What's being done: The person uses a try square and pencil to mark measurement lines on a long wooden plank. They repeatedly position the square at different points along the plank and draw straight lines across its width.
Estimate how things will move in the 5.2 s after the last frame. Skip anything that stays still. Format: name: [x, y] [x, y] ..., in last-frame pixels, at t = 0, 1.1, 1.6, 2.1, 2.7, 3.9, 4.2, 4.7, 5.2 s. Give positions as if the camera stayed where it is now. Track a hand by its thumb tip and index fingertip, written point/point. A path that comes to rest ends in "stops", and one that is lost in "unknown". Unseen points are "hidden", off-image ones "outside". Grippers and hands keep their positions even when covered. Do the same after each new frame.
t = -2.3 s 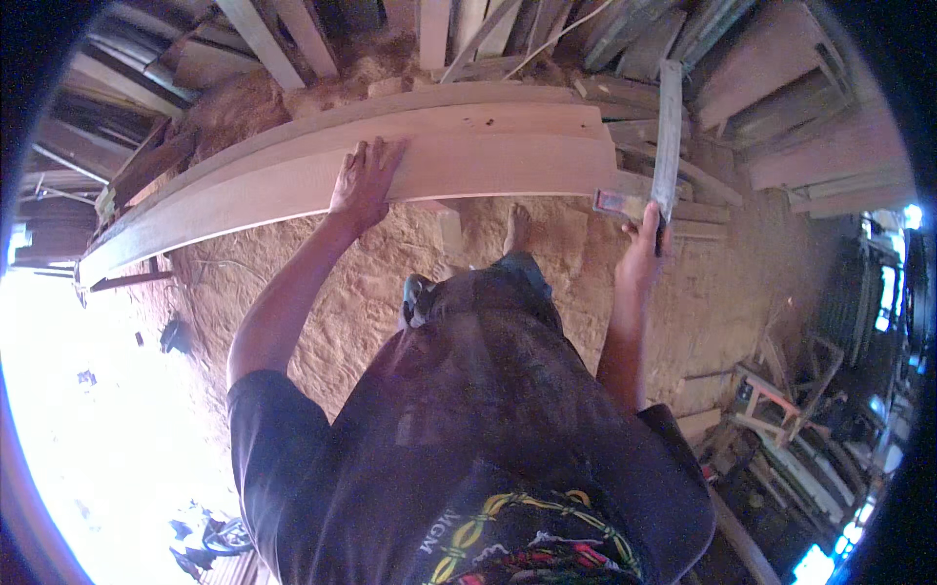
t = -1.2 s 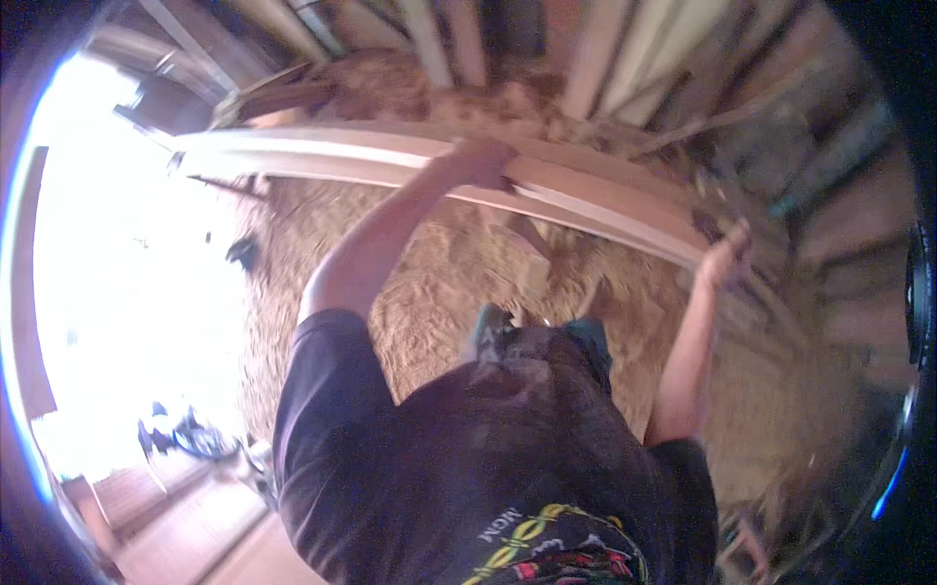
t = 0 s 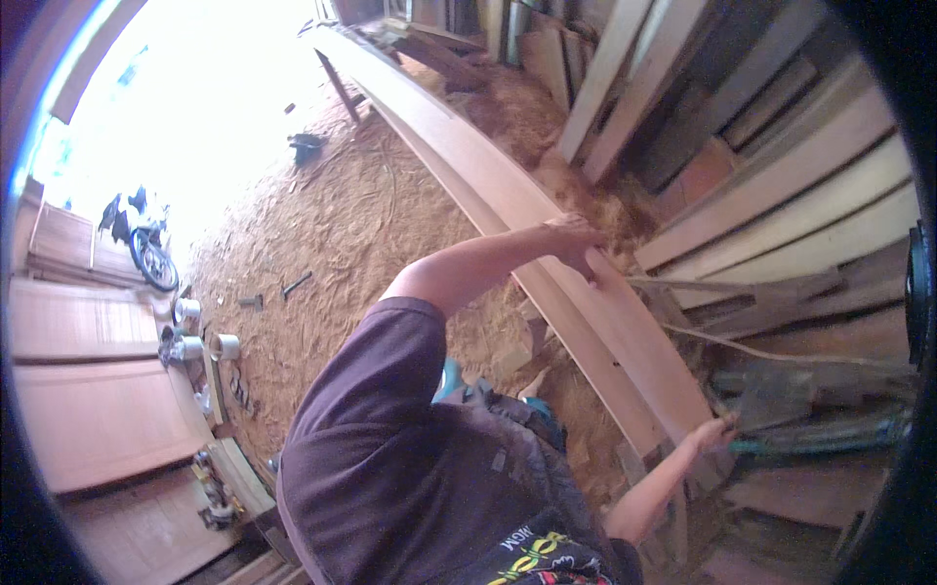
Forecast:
metal try square: [728, 409] [674, 436] [657, 370] [624, 380] [625, 372] [661, 315] [646, 384] [629, 403] [626, 401]
dark pencil: hidden [626, 459] [687, 512] [694, 479] [682, 453] [699, 367] [699, 394] [688, 383] [685, 383]
long wooden plank: [505, 187] [589, 287] stops
left hand: [590, 289]/[597, 247] [605, 427]/[644, 417] [662, 337]/[645, 326] [641, 343]/[642, 325] [635, 351]/[634, 341] [700, 379]/[710, 328] [677, 448]/[695, 405] [666, 436]/[688, 381] [664, 421]/[682, 377]
right hand: [734, 414]/[731, 419] [620, 431]/[629, 437] [697, 496]/[695, 489] [698, 464]/[699, 460] [687, 446]/[683, 439] [681, 363]/[688, 346] [685, 396]/[680, 383] [679, 392]/[676, 369] [677, 390]/[675, 369]

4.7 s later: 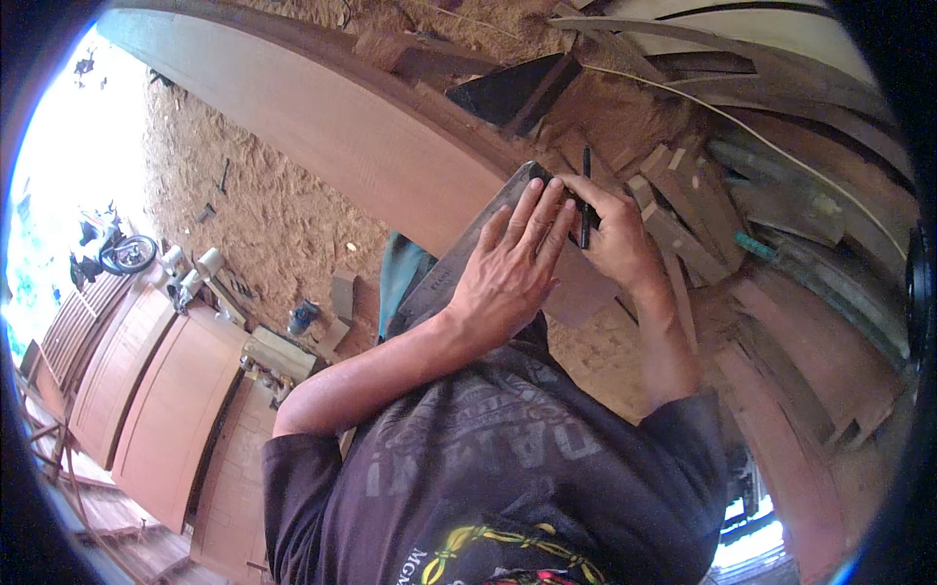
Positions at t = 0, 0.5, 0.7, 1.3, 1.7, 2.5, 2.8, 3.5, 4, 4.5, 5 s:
metal try square: [468, 241] [470, 236] [470, 237] [470, 236] [468, 235] [466, 236] [466, 235] [481, 262] [490, 265] [474, 260] [372, 252]
dark pencil: [586, 197] [583, 196] [584, 197] [581, 198] [642, 142] [531, 134] [565, 137] [616, 196] [604, 241] [601, 248] [446, 288]
left hand: [548, 281]/[570, 203] [544, 258]/[564, 192] [544, 257]/[565, 191] [542, 253]/[563, 192] [544, 247]/[559, 188] [549, 251]/[562, 190] [550, 245]/[564, 184] [561, 258]/[578, 210] [546, 240]/[531, 181] [516, 237]/[502, 191] [428, 283]/[457, 254]
right hand: [569, 212]/[563, 174] [569, 206]/[562, 172] [569, 206]/[561, 172] [569, 209]/[561, 172] [610, 145]/[597, 112] [502, 144]/[514, 136] [527, 142]/[531, 146] [590, 182]/[581, 173] [581, 237]/[581, 226] [579, 236]/[577, 225] [427, 297]/[428, 269]

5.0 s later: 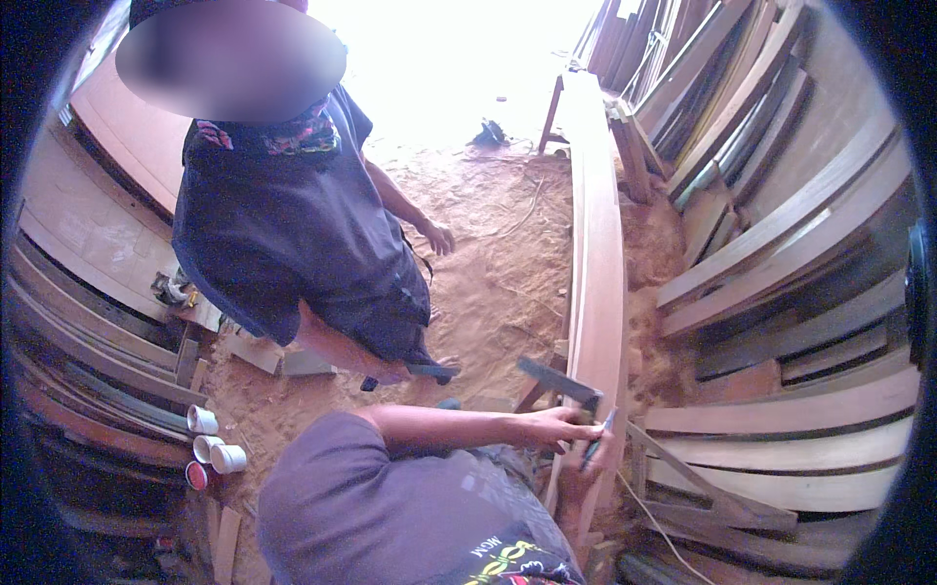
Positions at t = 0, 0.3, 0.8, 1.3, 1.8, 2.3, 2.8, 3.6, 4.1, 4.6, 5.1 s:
metal try square: [568, 386] [548, 369] [514, 326] [634, 312] [641, 340] [638, 365] [637, 337] [611, 348] [601, 360] [605, 327] [552, 319]
dark pencil: [599, 437] [571, 427] [625, 452] [615, 449] [608, 450] [596, 487] [598, 477] [568, 514] [556, 523] [577, 507] [592, 494]
long wooden plank: [599, 249] [599, 249] [607, 264] [600, 258] [594, 297] [593, 281] [590, 273] [578, 282] [571, 291] [558, 322] [586, 329]
left hand: [595, 426]/[588, 436] [557, 403]/[554, 409] [526, 389]/[520, 366] [602, 369]/[608, 346] [604, 375]/[608, 355] [596, 398]/[607, 377] [598, 380]/[614, 360] [578, 400]/[595, 380] [564, 410]/[580, 390] [589, 383]/[593, 355] [559, 370]/[545, 355]
right hand: [587, 431]/[596, 422] [564, 420]/[568, 409] [580, 436]/[629, 436] [551, 447]/[616, 436] [545, 461]/[607, 442] [536, 488]/[599, 471] [543, 474]/[609, 459] [519, 499]/[578, 491] [512, 509]/[569, 498] [524, 503]/[594, 486] [535, 495]/[607, 481]

